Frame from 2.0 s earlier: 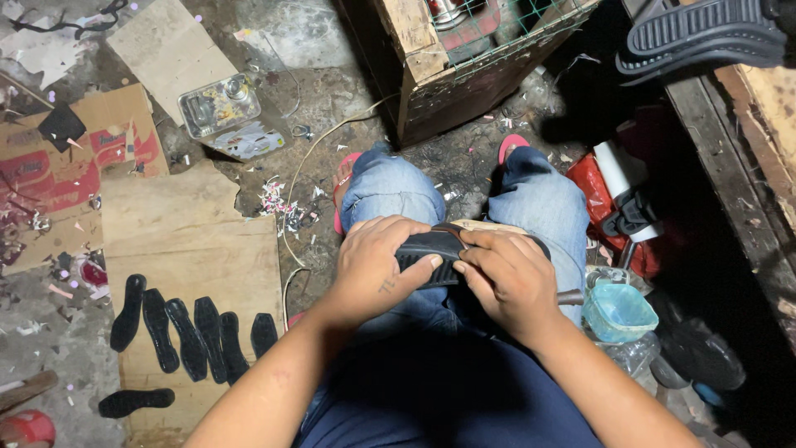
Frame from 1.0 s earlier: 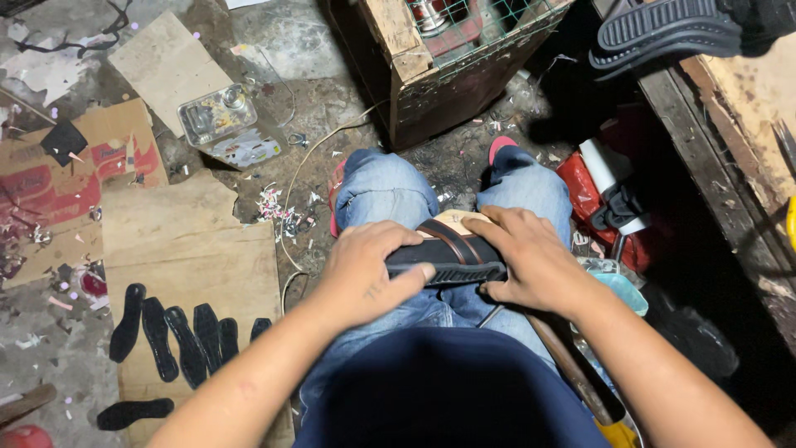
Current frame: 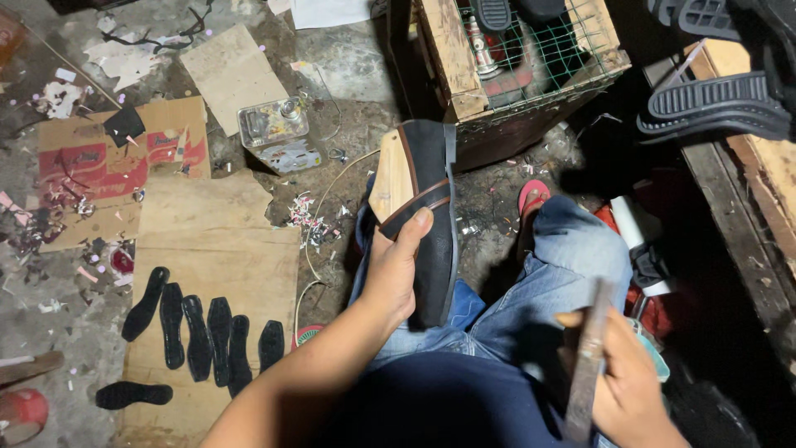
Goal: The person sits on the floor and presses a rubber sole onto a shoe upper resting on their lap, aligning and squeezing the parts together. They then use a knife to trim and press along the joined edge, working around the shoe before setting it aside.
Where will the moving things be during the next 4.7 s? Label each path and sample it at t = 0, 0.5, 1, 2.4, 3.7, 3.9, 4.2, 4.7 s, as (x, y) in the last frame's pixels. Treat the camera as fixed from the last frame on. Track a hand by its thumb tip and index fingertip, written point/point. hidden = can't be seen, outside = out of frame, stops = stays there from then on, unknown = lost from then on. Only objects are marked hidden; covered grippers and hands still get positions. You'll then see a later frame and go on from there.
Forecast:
black shoe with brown strap on a wooden last: (420, 212) (420, 213) (429, 211) (509, 326) (509, 319) (509, 307) stops
cobbler's hammer with wooden handle: (587, 358) (502, 289) (494, 283) (620, 406) (587, 278) (591, 278) (605, 293) (591, 275)
left hand: (426, 214)/(429, 190) (396, 206)/(439, 222) (416, 218)/(437, 206) (495, 246)/(496, 254) (510, 237)/(488, 253) (510, 226)/(494, 245) (486, 220)/(469, 248) (485, 218)/(470, 242)
right hand: (569, 359)/(571, 328) (458, 296)/(479, 303) (441, 293)/(479, 301) (587, 402)/(593, 384) (535, 327)/(556, 325) (538, 322)/(566, 315) (551, 317)/(569, 322) (544, 299)/(566, 301)

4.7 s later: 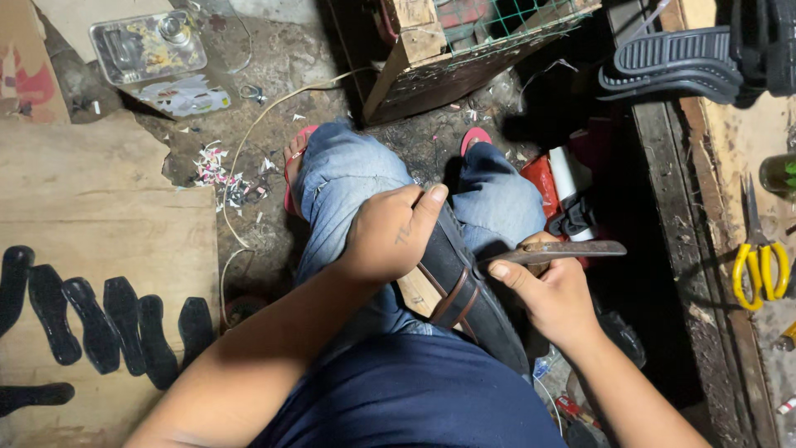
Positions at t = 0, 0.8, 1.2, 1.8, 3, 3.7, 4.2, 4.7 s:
black shoe with brown strap on a wooden last: (463, 286) (468, 288) (467, 284) (472, 286) (432, 247) (437, 245) (435, 250) (431, 252)
cobbler's hammer with wooden handle: (550, 253) (541, 222) (521, 193) (542, 188) (518, 275) (534, 228) (527, 272) (528, 242)
left hand: (440, 190)/(421, 214) (438, 187)/(430, 213) (434, 186)/(430, 210) (441, 195)/(427, 218) (431, 163)/(443, 190) (435, 168)/(443, 196) (433, 166)/(433, 197) (421, 186)/(424, 204)
right hand: (498, 271)/(517, 270) (489, 245)/(506, 250) (475, 240)/(496, 229) (488, 220)/(504, 219) (480, 262)/(495, 247) (478, 229)/(483, 214) (472, 255)/(498, 257) (465, 235)/(477, 232)

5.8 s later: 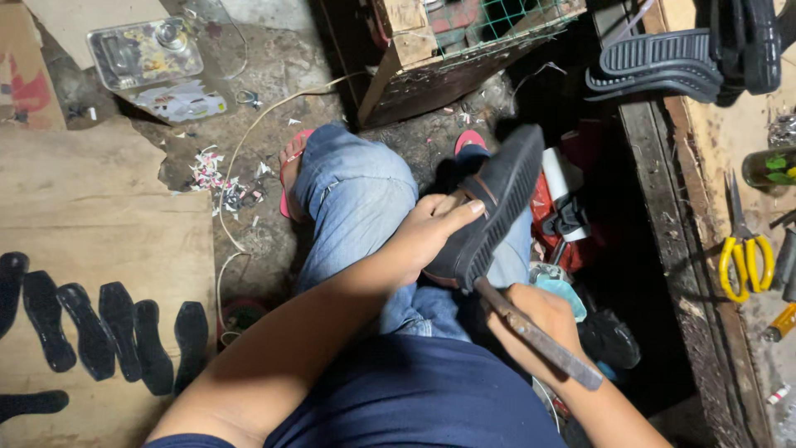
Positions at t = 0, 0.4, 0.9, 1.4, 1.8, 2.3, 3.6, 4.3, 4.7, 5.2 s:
black shoe with brown strap on a wooden last: (491, 209) (495, 204) (495, 199) (499, 197) (485, 198) (459, 263) (463, 257) (456, 257) (453, 257) (448, 263)
cobbler's hammer with wooden handle: (535, 333) (523, 324) (530, 319) (537, 307) (538, 297) (528, 344) (551, 275) (535, 248) (543, 268) (553, 306)
left hand: (475, 207)/(473, 210) (480, 209)/(470, 193) (475, 213)/(482, 190) (480, 215)/(486, 183) (474, 207)/(473, 192) (458, 183)/(465, 194) (463, 200)/(472, 198) (469, 193)/(468, 192) (467, 186)/(463, 187) (466, 182)/(453, 189)
right hand: (489, 311)/(507, 314) (476, 304)/(478, 295) (485, 296)/(508, 301) (491, 286)/(510, 296) (504, 270)/(522, 270) (493, 339)/(522, 325) (527, 284)/(523, 293) (498, 256)/(502, 261) (488, 277)/(495, 276) (511, 310)/(514, 314)

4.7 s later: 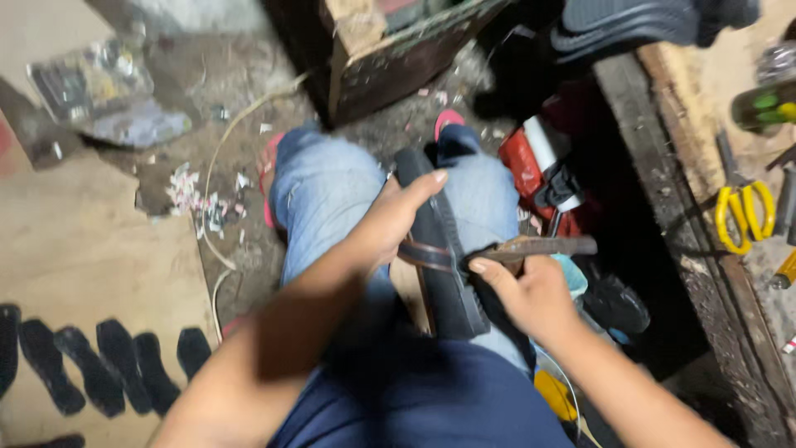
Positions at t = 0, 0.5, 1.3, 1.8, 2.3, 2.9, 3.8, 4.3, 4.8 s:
black shoe with brown strap on a wooden last: (435, 249) (432, 255) (435, 250) (435, 248) (438, 247) (428, 251) (427, 252) (418, 248) (426, 251)
cobbler's hammer with wooden handle: (529, 249) (545, 286) (522, 231) (508, 200) (520, 209) (521, 236) (485, 194) (473, 173) (439, 129)
left hand: (438, 174)/(437, 174) (436, 169)/(429, 177) (398, 150)/(438, 162) (396, 147)/(429, 150) (427, 158)/(423, 154) (394, 150)/(412, 154) (381, 143)/(415, 160) (375, 150)/(408, 163) (373, 152)/(409, 157)
right hand: (472, 266)/(481, 263) (502, 296)/(507, 299) (473, 243)/(482, 244) (455, 208)/(469, 209) (471, 219)/(485, 211) (476, 258)/(486, 263) (424, 210)/(450, 210) (414, 196)/(442, 189) (388, 164)/(391, 157)

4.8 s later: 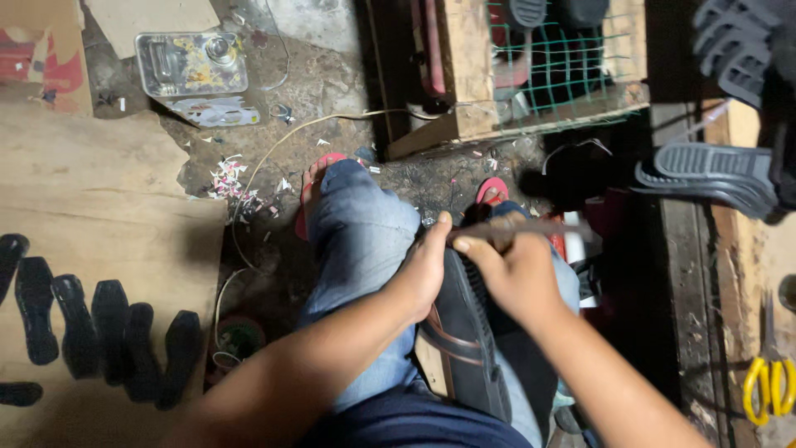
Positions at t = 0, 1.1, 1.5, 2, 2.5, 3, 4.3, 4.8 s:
black shoe with brown strap on a wooden last: (463, 330) (507, 385) (480, 381) (485, 370) (464, 361) (462, 355) (456, 367) (460, 378)
cobbler's hammer with wooden handle: (520, 230) outside (637, 426) outside (566, 423) (570, 376) (548, 324) (509, 285)
left hand: (441, 220)/(471, 233) (528, 428)/(569, 376) (527, 439)/(577, 397) (492, 446)/(519, 376) (489, 437)/(508, 396) (491, 433)/(512, 385) (454, 285)/(450, 263) (457, 290)/(447, 265)
right hand: (461, 246)/(463, 238) (590, 418)/(589, 370) (558, 397)/(571, 393) outside/(549, 424) (516, 425)/(530, 426) (507, 390)/(533, 390) (481, 336)/(507, 342) (459, 342)/(491, 322)

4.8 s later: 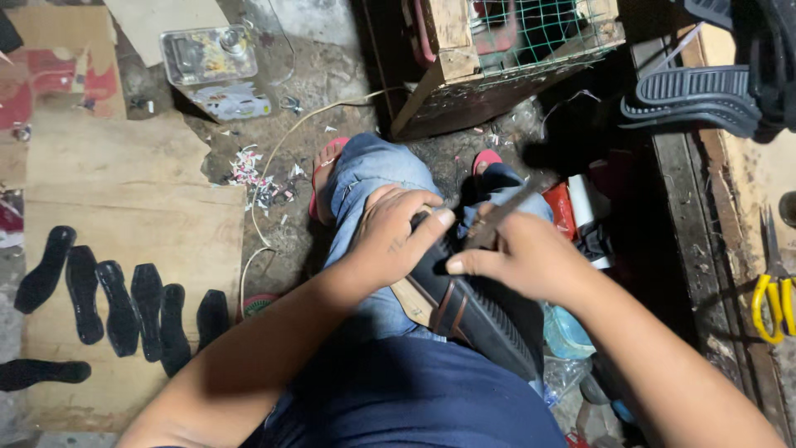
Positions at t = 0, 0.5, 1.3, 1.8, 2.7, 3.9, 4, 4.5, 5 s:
black shoe with brown strap on a wooden last: (460, 301) (491, 229) (494, 232) (500, 227) (500, 231) (507, 233) (480, 222) (494, 229) (493, 228)
cobbler's hammer with wooden handle: (500, 214) (560, 296) (633, 344) (523, 281) (587, 303) (543, 285) (548, 279) (506, 256) (522, 260)
left hand: (450, 218)/(441, 201) (452, 220)/(437, 187) (447, 210)/(436, 188) (456, 202)/(449, 183) (471, 247)/(512, 205) (469, 258)/(507, 198) (438, 239)/(447, 192) stops
right hand: (457, 270)/(487, 253) (515, 331)/(523, 315) (551, 317)/(546, 304) (509, 323)/(529, 313) (594, 341)/(595, 343) (526, 328)/(538, 318) (533, 330)/(545, 309) (495, 295)/(508, 274) (513, 316)/(509, 305)

